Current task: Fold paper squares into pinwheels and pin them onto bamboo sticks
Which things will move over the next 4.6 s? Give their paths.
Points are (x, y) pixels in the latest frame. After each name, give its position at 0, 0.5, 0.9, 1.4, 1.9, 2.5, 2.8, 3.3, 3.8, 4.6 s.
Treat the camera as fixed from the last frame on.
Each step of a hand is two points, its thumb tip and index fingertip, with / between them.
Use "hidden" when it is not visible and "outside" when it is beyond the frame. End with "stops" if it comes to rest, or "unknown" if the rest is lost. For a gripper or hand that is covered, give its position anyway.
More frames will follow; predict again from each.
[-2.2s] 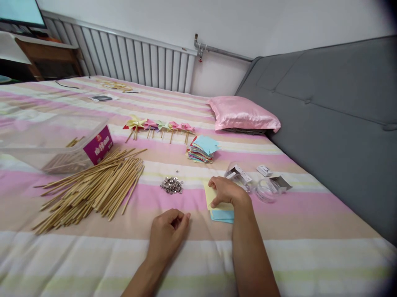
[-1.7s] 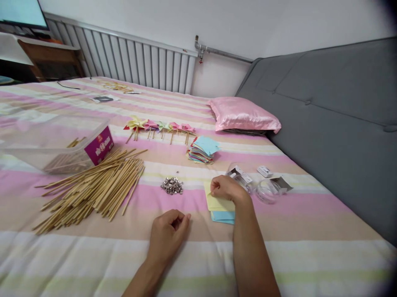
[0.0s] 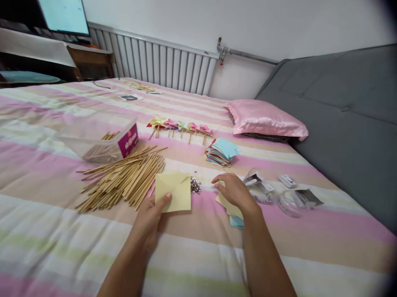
yellow paper square: (173, 192) (172, 194) (180, 202) (177, 206) (172, 201) (175, 203) (177, 210) (176, 209) (176, 209) (174, 205)
left hand: (176, 192)/(175, 188) (174, 193)/(175, 189) (179, 199)/(185, 196) (168, 191)/(177, 194) (170, 193)/(175, 189) (172, 196)/(180, 193) (175, 197)/(181, 197) (176, 198)/(183, 197) (182, 206)/(183, 196) (179, 201)/(178, 192)
right hand: (217, 184)/(213, 184) (215, 188)/(216, 189) (184, 190)/(186, 184) (187, 186)/(183, 189) (192, 182)/(187, 174) (187, 208)/(185, 213) (185, 205)/(190, 212) (185, 202)/(187, 209) (183, 204)/(187, 211) (180, 199)/(183, 171)

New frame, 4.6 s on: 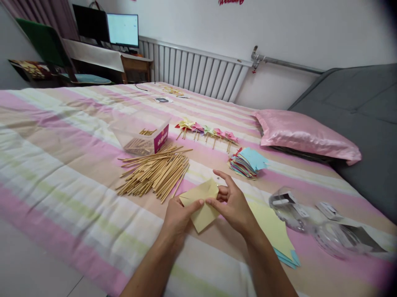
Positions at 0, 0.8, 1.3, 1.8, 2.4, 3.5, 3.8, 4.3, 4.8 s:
yellow paper square: (202, 204) (199, 203) (190, 196) stops
left hand: (209, 200)/(205, 192) (204, 198)/(199, 190) (191, 191)/(186, 179) (192, 191)/(189, 179) (197, 191)/(192, 179) (195, 190)/(190, 176) (194, 190)/(189, 178) stops
right hand: (208, 199)/(213, 172) (213, 190)/(220, 171) (206, 219)/(192, 211) (197, 209)/(195, 212) (201, 197)/(202, 201) (199, 193)/(214, 173) (202, 201)/(199, 186) (203, 197)/(203, 201) (203, 196)/(207, 196)

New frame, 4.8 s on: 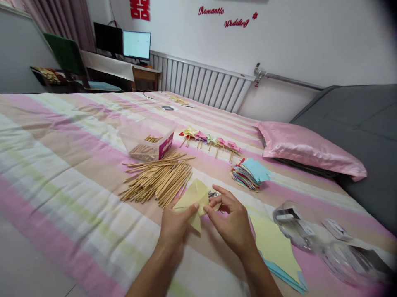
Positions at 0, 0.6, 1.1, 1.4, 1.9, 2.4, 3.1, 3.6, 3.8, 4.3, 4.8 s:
yellow paper square: (197, 203) (200, 203) (210, 212) (209, 216) (204, 212) (189, 203) (191, 201) (194, 200) (196, 200) (194, 202) (199, 202)
left hand: (200, 200)/(191, 187) (203, 202)/(194, 187) (214, 210)/(214, 212) (216, 215)/(214, 210) (208, 207)/(206, 204) (193, 198)/(193, 192) (195, 198)/(198, 195) (199, 199)/(200, 195) (201, 200)/(203, 196) (197, 199)/(196, 192) (201, 202)/(200, 196)
right hand: (207, 206)/(211, 206) (201, 202)/(203, 203) (214, 209)/(221, 215) (210, 213)/(213, 217) (212, 204)/(212, 206) (212, 220)/(204, 205) (199, 208)/(198, 213) (203, 202)/(201, 208) (203, 201)/(202, 210) (202, 204)/(208, 209) (201, 203)/(202, 204)

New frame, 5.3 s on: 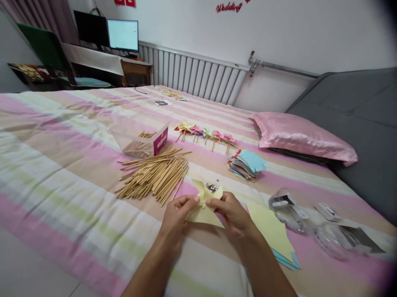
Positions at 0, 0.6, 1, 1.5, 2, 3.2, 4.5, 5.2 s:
yellow paper square: (204, 203) (200, 206) (194, 203) (184, 200) (187, 195) (190, 192) stops
silver thumbtack: (218, 181) (218, 181) (218, 181) (218, 181) (218, 181) (218, 181) (224, 189) (203, 198)
left hand: (203, 197)/(203, 201) (203, 205)/(200, 207) (197, 199)/(195, 202) (185, 195)/(185, 195) (189, 196)/(191, 197) (191, 195)/(192, 200) stops
right hand: (205, 202)/(212, 205) (201, 204)/(202, 207) (211, 189)/(213, 184) (189, 217)/(182, 213) (192, 201)/(192, 207) (197, 202)/(199, 205) (229, 191)/(224, 190) (205, 200)/(205, 202)

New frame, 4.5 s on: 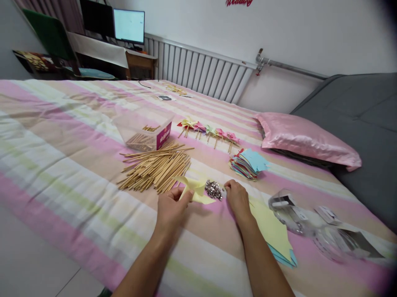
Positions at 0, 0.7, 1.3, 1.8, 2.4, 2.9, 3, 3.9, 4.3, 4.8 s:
silver thumbtack: (225, 186) (204, 192) (197, 192) (198, 192) hidden hidden hidden hidden hidden hidden
right hand: (229, 188)/(224, 187) (207, 193)/(206, 196) (201, 193)/(200, 193) (201, 192)/(199, 193) (200, 192)/(208, 179) (198, 193)/(195, 187) stops

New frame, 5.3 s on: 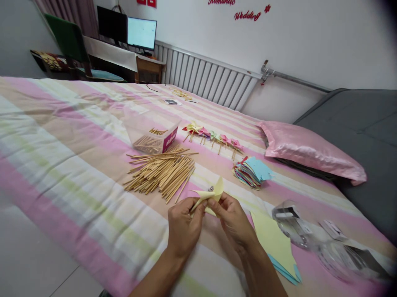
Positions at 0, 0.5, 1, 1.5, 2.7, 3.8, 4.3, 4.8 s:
yellow paper square: (208, 196) (209, 195) (208, 196) (207, 197) (210, 199) (232, 193) (255, 192) (264, 209)
bamboo stick: (182, 191) (182, 191) (182, 191) (182, 191) (182, 191) (189, 184) (222, 178) (232, 192)
left hand: (205, 202)/(205, 211) (207, 202)/(208, 208) (206, 201)/(207, 203) (206, 203)/(207, 206) (208, 205)/(208, 205) (184, 194)/(183, 196) (201, 193)/(202, 197) (203, 194)/(204, 197)
right hand: (209, 199)/(204, 195) (210, 199)/(205, 195) (208, 198)/(203, 193) (207, 200)/(201, 192) (207, 200)/(206, 198) (231, 191)/(227, 188) (252, 192)/(247, 189) (264, 202)/(265, 203)

